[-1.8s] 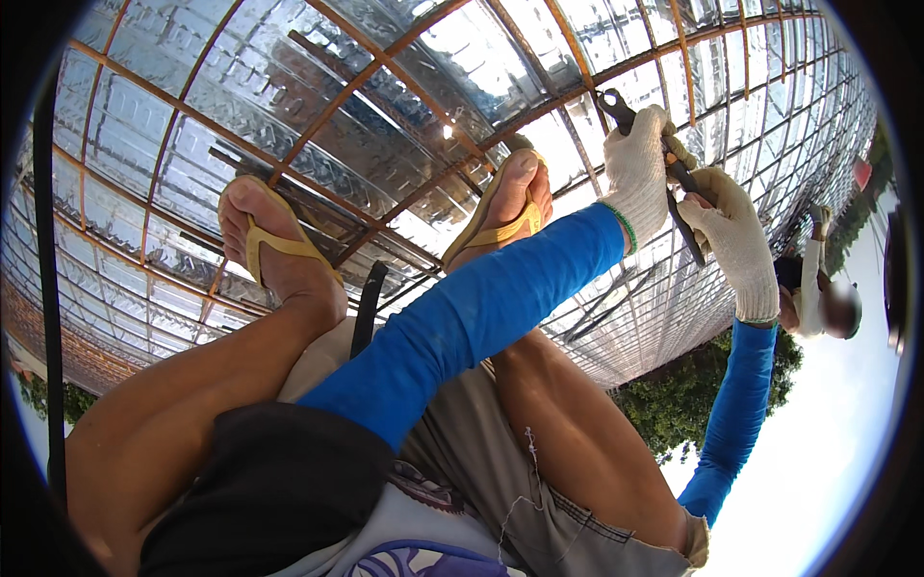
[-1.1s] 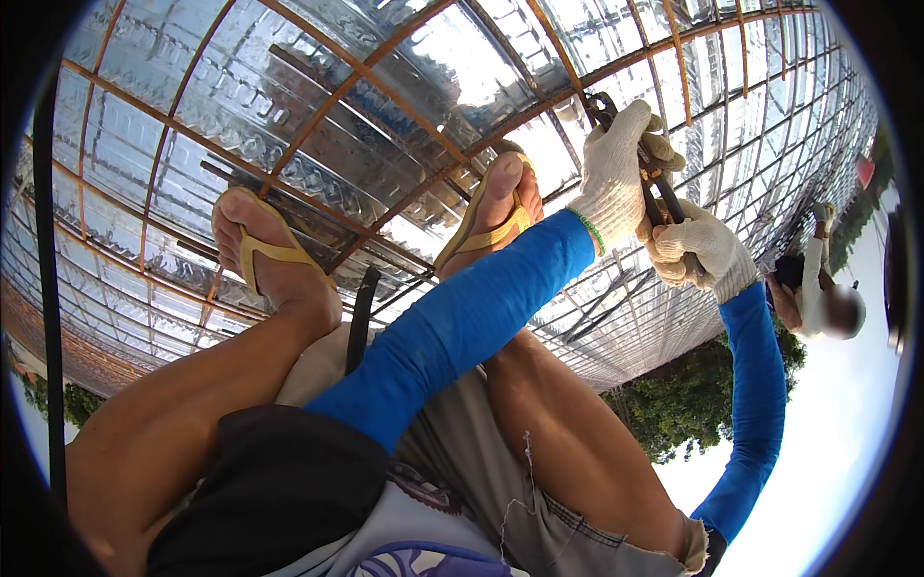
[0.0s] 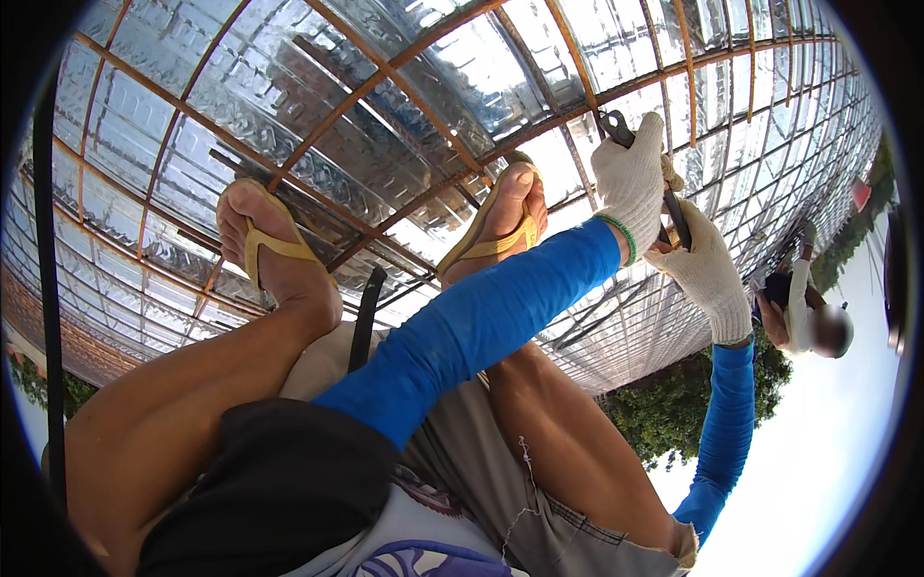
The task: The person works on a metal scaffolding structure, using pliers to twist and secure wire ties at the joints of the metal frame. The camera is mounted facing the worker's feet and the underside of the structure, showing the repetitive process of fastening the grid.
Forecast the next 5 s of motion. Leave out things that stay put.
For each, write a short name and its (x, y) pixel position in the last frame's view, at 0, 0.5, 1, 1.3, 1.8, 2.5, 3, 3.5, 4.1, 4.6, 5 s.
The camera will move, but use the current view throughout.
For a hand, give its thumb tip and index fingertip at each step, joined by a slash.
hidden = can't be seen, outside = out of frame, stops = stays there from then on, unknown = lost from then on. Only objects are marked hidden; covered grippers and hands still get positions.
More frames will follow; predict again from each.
dark metal pliers: (661, 185) (658, 198) (652, 183) (660, 214) (644, 204) (633, 192) (644, 120) hidden hidden (606, 242) (606, 242)
left hand: (654, 118)/(660, 148) (657, 128)/(657, 155) (662, 131)/(656, 152) (661, 126)/(661, 152) (664, 124)/(671, 143) (648, 121)/(665, 141) (651, 125)/(643, 137) (620, 101)/(647, 119) (632, 165)/(636, 149) (715, 170)/(710, 180) unknown
right hand: (647, 244)/(656, 218) (656, 257)/(651, 257) (642, 242)/(673, 192) (642, 261)/(645, 251) (658, 284)/(629, 217) (581, 214)/(625, 199) (611, 187)/(646, 152) (624, 137)/(623, 131) (669, 199)/(675, 196) (679, 187)/(680, 187) (858, 228)/(880, 207)

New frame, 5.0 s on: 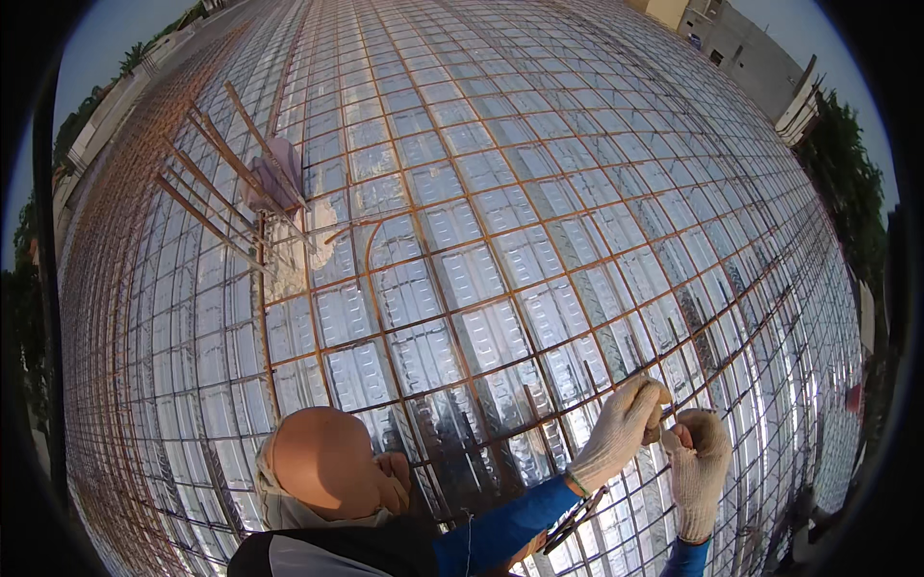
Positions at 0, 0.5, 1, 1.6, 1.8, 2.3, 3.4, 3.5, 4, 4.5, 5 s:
thin tie wire: (666, 420) (621, 331) (613, 334) (602, 338) (597, 340) (595, 353) (579, 346) (582, 353) (586, 354) (605, 366) (603, 366)
left hand: (655, 388)/(666, 403) (611, 338)/(623, 351) (626, 369)/(643, 362) (597, 354)/(609, 360) (596, 358)/(603, 360) (573, 348)/(593, 340) (570, 348)/(591, 351) (576, 353)/(598, 360) (572, 357)/(599, 373) (588, 372)/(615, 390) (584, 357)/(603, 374)
right hand: (666, 437)/(679, 420) (636, 345)/(638, 297) (649, 346)/(650, 280) (612, 347)/(612, 302) (603, 351)/(602, 333) (602, 352)/(618, 303) (582, 366)/(564, 318) (592, 362)/(577, 319) (591, 377)/(590, 343) (603, 383)/(606, 343) (603, 361)/(605, 338)

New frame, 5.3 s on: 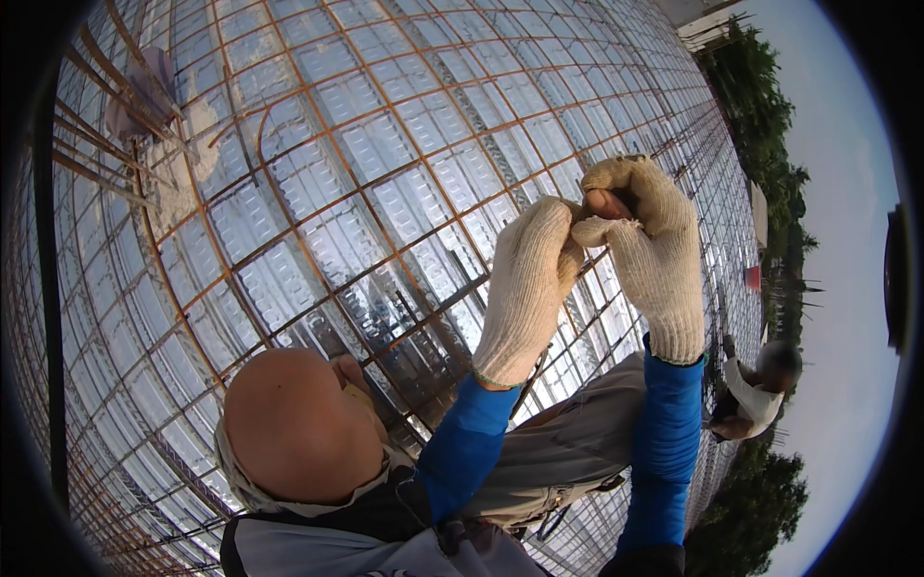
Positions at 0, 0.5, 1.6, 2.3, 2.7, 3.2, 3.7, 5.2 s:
thin tie wire: (580, 208) (573, 206) (608, 211) (586, 239) (635, 248) (675, 294) (646, 292) (671, 301)
left hand: (570, 213)/(580, 228) (562, 210)/(578, 240) (599, 230)/(594, 208) (575, 236)/(579, 235) (629, 258)/(629, 249) (665, 304)/(666, 290) (637, 288)/(635, 301) (637, 286)/(632, 285)
right hand: (580, 213)/(590, 187) (576, 227)/(576, 185) (612, 213)/(613, 206) (593, 258)/(594, 226) (640, 278)/(649, 257) (694, 322)/(690, 306) (671, 306)/(674, 296) (721, 349)/(716, 342)

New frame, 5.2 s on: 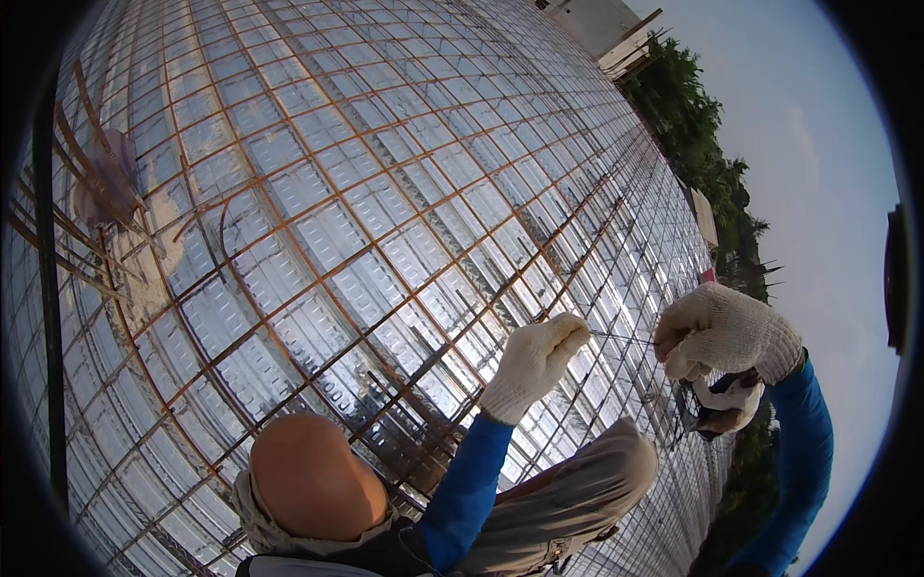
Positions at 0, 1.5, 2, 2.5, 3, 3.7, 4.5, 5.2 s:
thin tie wire: (621, 338) (653, 322) (634, 336) (612, 343) (626, 339) (506, 365) (504, 363) (497, 382)
left hand: (588, 331)/(584, 331) (570, 340)/(559, 340) (626, 354)/(626, 335) (605, 349)/(603, 343) (602, 346)/(607, 344) (455, 297)/(473, 290) (440, 287)/(451, 278) (440, 294)/(454, 289)
right hand: (673, 367)/(668, 361) (736, 328)/(729, 318) (658, 355)/(647, 331) (634, 351)/(632, 334) (640, 361)/(634, 275) (554, 421)/(526, 394) (532, 433)/(529, 398) (518, 443)/(517, 406)

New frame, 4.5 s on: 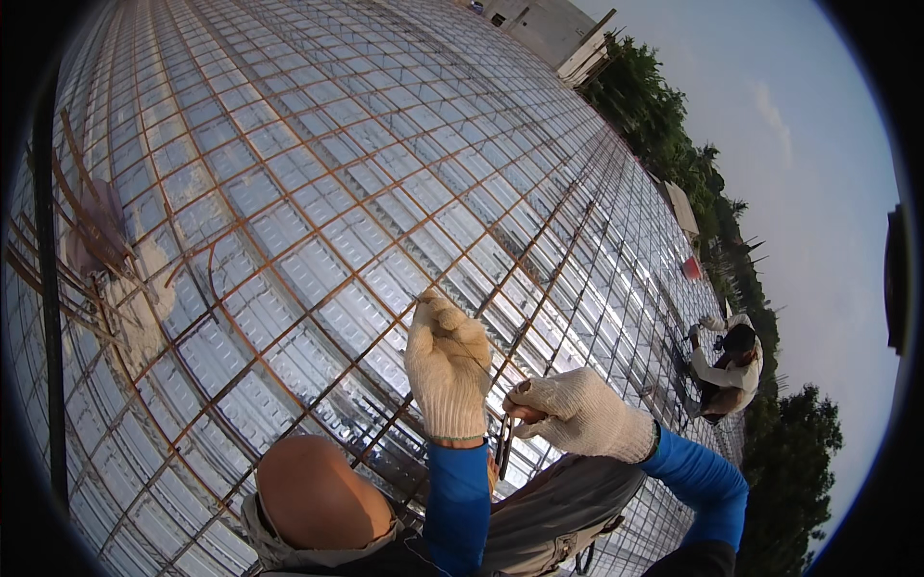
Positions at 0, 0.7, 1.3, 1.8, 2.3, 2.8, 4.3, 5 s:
thin tie wire: (484, 368) (480, 387) (480, 382) (464, 370) (472, 376) (467, 379) (457, 374) (457, 373)
left hand: (415, 305)/(425, 295) (416, 311)/(429, 305) (403, 317)/(405, 309) (382, 312)/(391, 305) (396, 303)/(407, 295) (393, 307)/(403, 303) (358, 318)/(363, 312) (356, 321)/(363, 314)
right hand: (520, 430)/(512, 398) (509, 443)/(503, 408) (493, 420)/(497, 389) (495, 412)/(488, 377) (510, 410)/(489, 403) (500, 436)/(482, 405) (496, 436)/(482, 403) (492, 442)/(486, 414)

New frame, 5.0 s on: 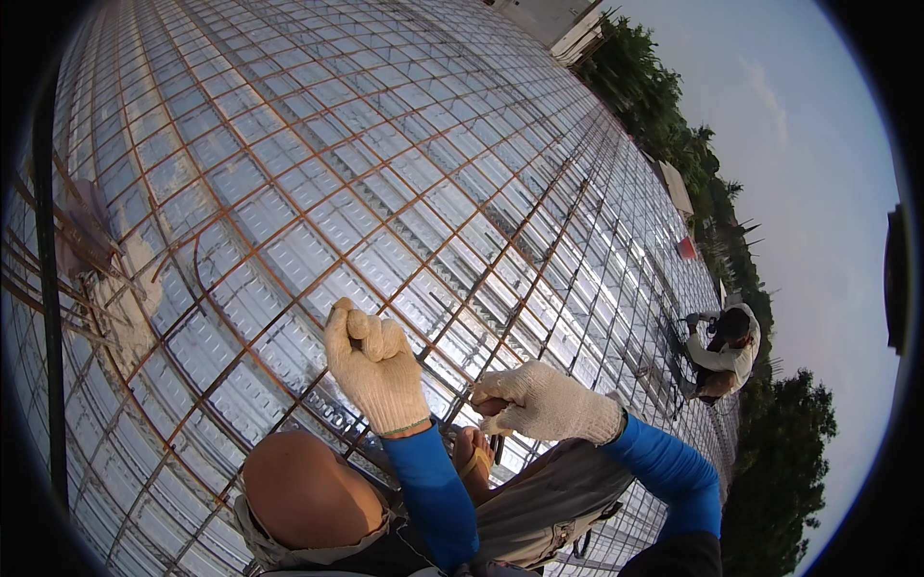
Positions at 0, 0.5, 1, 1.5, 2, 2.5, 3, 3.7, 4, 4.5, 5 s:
thin tie wire: (445, 362) (445, 368) (458, 379) (464, 347) (456, 369) (452, 365) (458, 364) (453, 355) (456, 356) (459, 374) (457, 373)
left hand: (338, 311)/(345, 303) (344, 307)/(352, 300) (363, 304)/(365, 306) (384, 294)/(390, 286) (377, 295)/(385, 289) (364, 298)/(360, 280) (374, 298)/(378, 288) (357, 304)/(383, 277) (369, 291)/(387, 265) (354, 305)/(367, 292) (351, 298)/(366, 291)
right hand: (483, 432)/(477, 402) (477, 452)/(474, 418) (474, 401)/(478, 342) (516, 379)/(494, 364) (502, 412)/(486, 388) (489, 407)/(478, 372) (502, 395)/(494, 366) (500, 413)/(486, 400) (501, 412)/(488, 404) (483, 408)/(475, 398) (487, 414)/(476, 400)

